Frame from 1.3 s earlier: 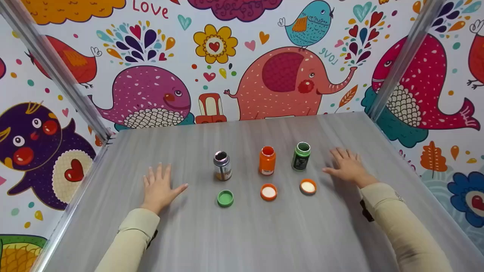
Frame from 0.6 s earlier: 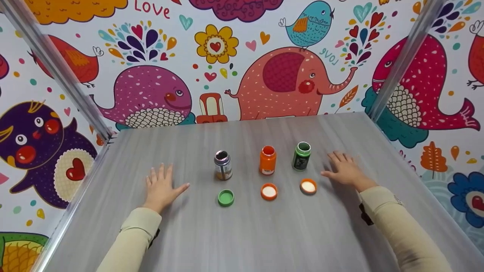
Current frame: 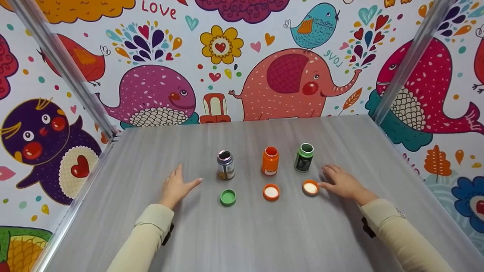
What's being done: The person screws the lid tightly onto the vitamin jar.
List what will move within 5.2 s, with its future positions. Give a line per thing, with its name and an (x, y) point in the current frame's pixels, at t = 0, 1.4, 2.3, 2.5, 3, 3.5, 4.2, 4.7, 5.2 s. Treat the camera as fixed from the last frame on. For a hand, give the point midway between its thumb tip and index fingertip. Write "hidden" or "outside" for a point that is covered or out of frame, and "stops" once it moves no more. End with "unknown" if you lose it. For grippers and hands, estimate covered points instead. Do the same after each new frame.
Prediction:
grey lid with orange and white inside: (311, 188) (311, 188) (311, 188) (311, 188) (312, 187) (310, 188) (308, 184) (289, 174) (266, 168)
left hand: (190, 175) (223, 166) (225, 166) (225, 167) (226, 172) (227, 174) stops
right hand: (320, 179) (311, 191) (311, 192) (311, 192) (311, 193) (309, 193) (307, 187) (287, 179) (263, 171)

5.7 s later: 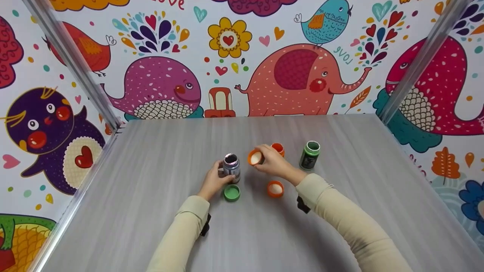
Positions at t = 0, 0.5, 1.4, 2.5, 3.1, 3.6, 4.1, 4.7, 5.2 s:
grey lid with orange and white inside: (256, 157) (246, 157) (244, 156) (234, 158) stops
right hand: (254, 161) (244, 161) (242, 158) (230, 161) (226, 164) (226, 164) (227, 164) (230, 162) (231, 164)

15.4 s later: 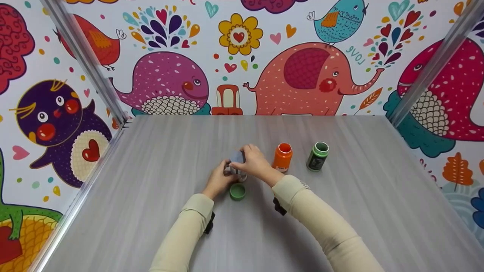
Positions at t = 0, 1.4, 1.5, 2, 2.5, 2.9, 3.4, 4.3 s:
orange vitamin jar: (283, 157) (283, 157) (283, 157) (283, 157) (283, 157) (283, 157) (284, 157) (271, 167)
right hand: (235, 162) (235, 161) (236, 162) (238, 159) (268, 144) (285, 149) (286, 158) (269, 167)

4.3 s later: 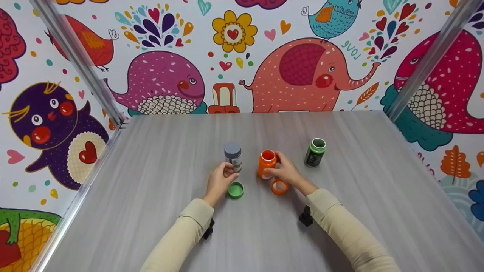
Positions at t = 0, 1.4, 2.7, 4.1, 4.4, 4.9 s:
orange vitamin jar: (267, 165) (264, 169) (267, 177) (268, 179) stops
orange lid with white inside: (280, 187) (280, 187) (285, 184) (284, 168) (278, 170) (270, 170)
left hand: (236, 175) (263, 169) (266, 180) (268, 186) stops
right hand: (266, 165) (278, 187) (283, 189) (280, 172) (275, 174) (266, 175)

